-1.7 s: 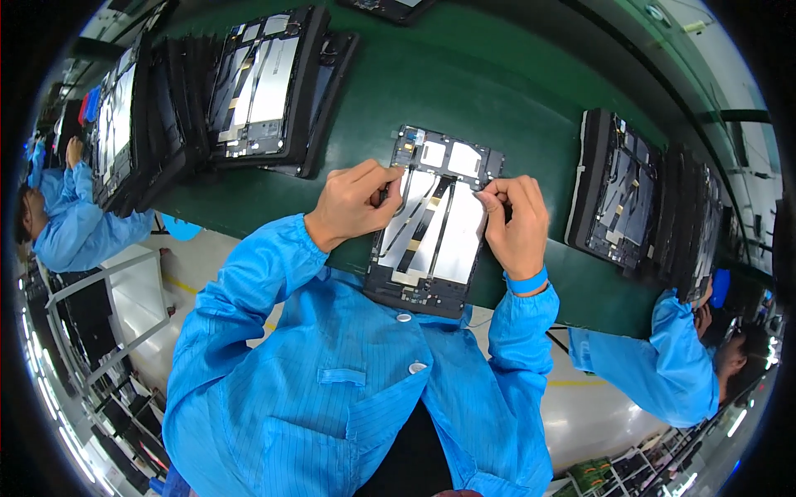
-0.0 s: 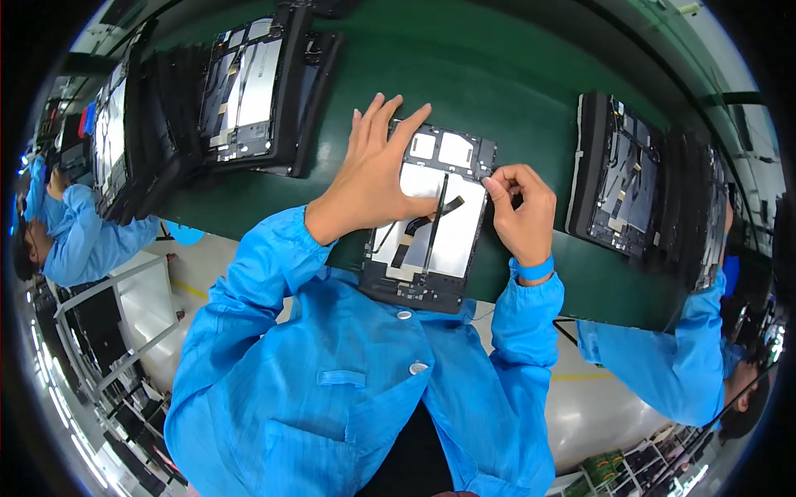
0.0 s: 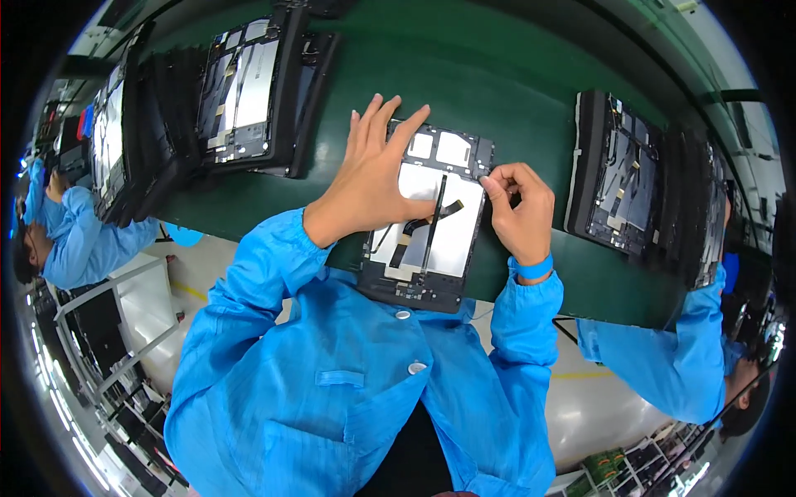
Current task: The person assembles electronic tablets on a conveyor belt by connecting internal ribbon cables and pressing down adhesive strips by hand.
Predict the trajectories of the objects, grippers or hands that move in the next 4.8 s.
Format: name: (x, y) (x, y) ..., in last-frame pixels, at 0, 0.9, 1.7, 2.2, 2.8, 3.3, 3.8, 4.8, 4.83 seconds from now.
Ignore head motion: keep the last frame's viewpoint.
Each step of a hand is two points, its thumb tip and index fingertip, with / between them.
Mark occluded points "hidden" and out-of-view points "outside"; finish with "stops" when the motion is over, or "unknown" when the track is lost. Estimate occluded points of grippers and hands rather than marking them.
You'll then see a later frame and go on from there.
left hand: (429, 202)/(428, 111) (447, 211)/(464, 184) (447, 195)/(469, 182) (440, 191)/(466, 184) (443, 195)/(464, 185) (445, 196)/(464, 185) (445, 196)/(469, 186) (442, 204)/(469, 191) (442, 203)/(469, 190)
right hand: (485, 180)/(494, 182) (495, 185)/(500, 188) (477, 152)/(481, 144) (478, 150)/(479, 142) (478, 185)/(485, 137) (480, 189)/(485, 140) (485, 183)/(486, 139) (484, 191)/(486, 142) (483, 191)/(486, 141)

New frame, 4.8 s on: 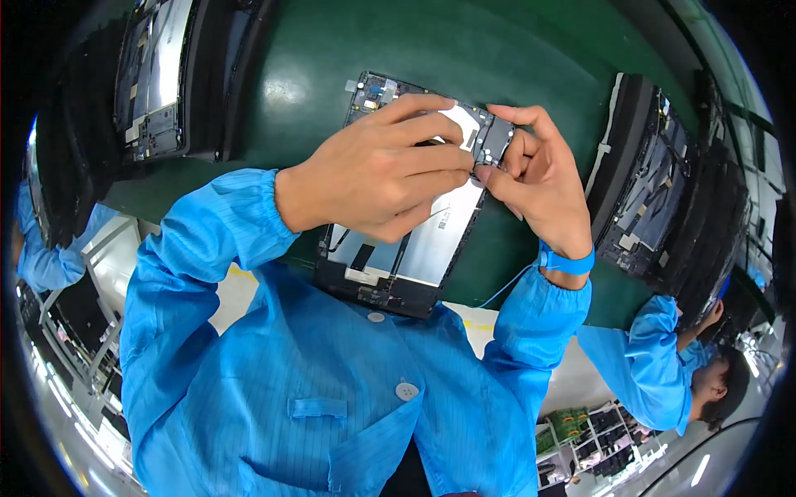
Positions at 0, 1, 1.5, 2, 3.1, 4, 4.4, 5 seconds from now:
open black tablet with silver panel and ribbon cables: (412, 195) (387, 213) (357, 228) (354, 231) (375, 228) (383, 227) stops
left hand: (419, 189)/(457, 177) (310, 187)/(329, 168) (311, 220)/(330, 204) (311, 237)/(330, 221) (326, 202)/(337, 190) (325, 193)/(338, 182) (327, 180)/(342, 166) (323, 187)/(338, 173)
right hand: (476, 176)/(488, 109) (484, 174)/(495, 108) (371, 195)/(354, 177) (378, 197)/(369, 192) (379, 164)/(363, 159) (376, 153)/(369, 143) (373, 140)/(369, 131) (371, 139)/(374, 125)

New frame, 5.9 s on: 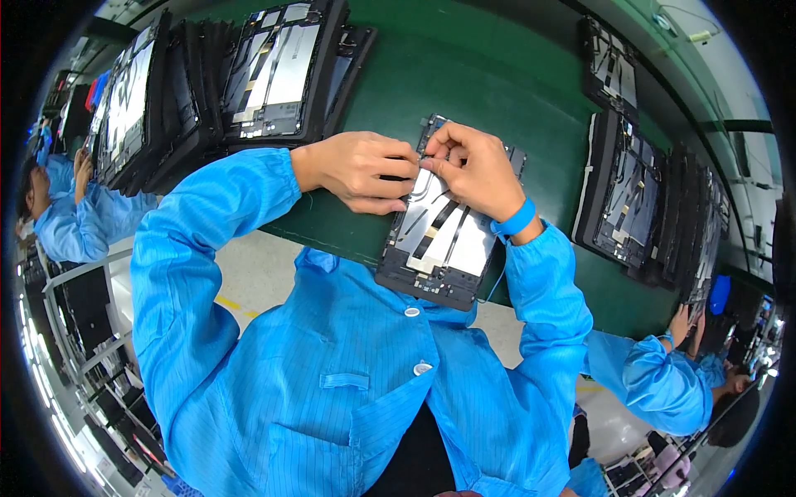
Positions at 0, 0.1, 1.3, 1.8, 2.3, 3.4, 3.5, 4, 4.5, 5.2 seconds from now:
open black tablet with silver panel and ribbon cables: (450, 212) (450, 212) (459, 214) (450, 65) outside stops
open black tablet with silver panel and ribbon cables: (609, 65) (609, 65) (609, 65) (598, 57) (615, 52) (473, 218) (474, 217) (481, 212) (503, 202) (474, 222)
left hand: (400, 203)/(406, 185) (407, 197)/(408, 182) (410, 312)/(446, 263) (444, 125)/(463, 82) (440, 79)/(450, 42) (429, 173)/(456, 130) (428, 174)/(454, 130) (428, 177)/(449, 133) (435, 177)/(456, 132) (436, 174)/(452, 131)
right hand: (428, 163)/(434, 152) (429, 161)/(434, 151) (436, 143)/(444, 127) (534, 79)/(561, 56) (565, 46)/(571, 41) (474, 166)/(475, 138) (475, 165)/(480, 146) (476, 162)/(485, 157) (475, 166)/(486, 163) (484, 196)/(492, 191)

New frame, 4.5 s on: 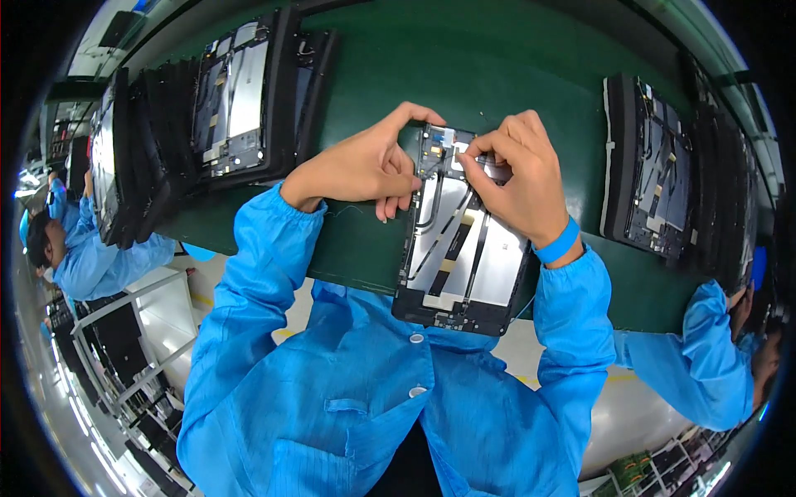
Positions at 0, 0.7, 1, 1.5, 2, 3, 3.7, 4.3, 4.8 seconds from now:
open black tablet with silver panel and ribbon cables: (465, 230) (458, 236) (456, 236) (467, 239) (478, 245) (489, 242) stops
left hand: (423, 184)/(441, 127) (425, 179)/(435, 127) (423, 200)/(431, 183) (429, 203)/(436, 184) (453, 191)/(449, 149) (474, 283)/(493, 275) (485, 258)/(501, 236) (486, 260)/(505, 245) (484, 259)/(510, 240)
right hand: (468, 162)/(479, 158) (483, 196)/(492, 189) (481, 200)/(491, 193) (495, 201)/(501, 195) (535, 206)/(549, 209) (538, 227)/(556, 230) stops

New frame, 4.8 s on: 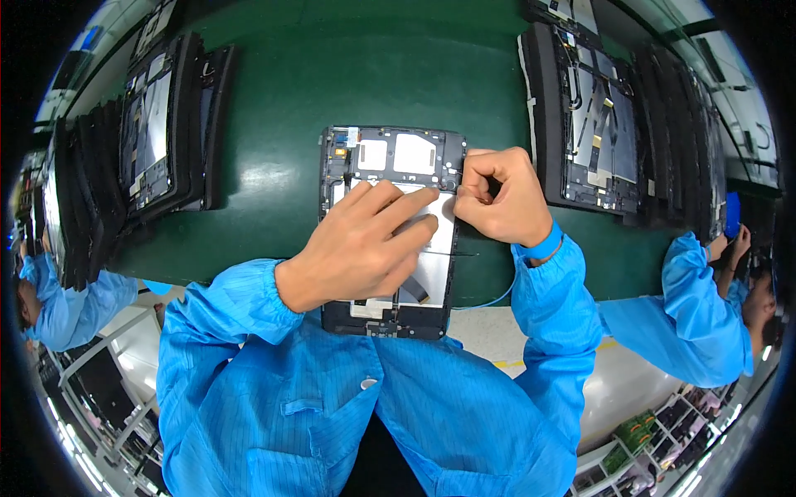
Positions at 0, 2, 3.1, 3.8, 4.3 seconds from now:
left hand: (404, 247)/(426, 222) (413, 233)/(410, 216) (315, 276)/(318, 259) (321, 290)/(330, 273) (328, 287)/(337, 267)
right hand: (460, 200)/(484, 201) (448, 186)/(434, 138) (363, 244)/(342, 235) (370, 251)/(356, 247) (364, 223)/(352, 214)

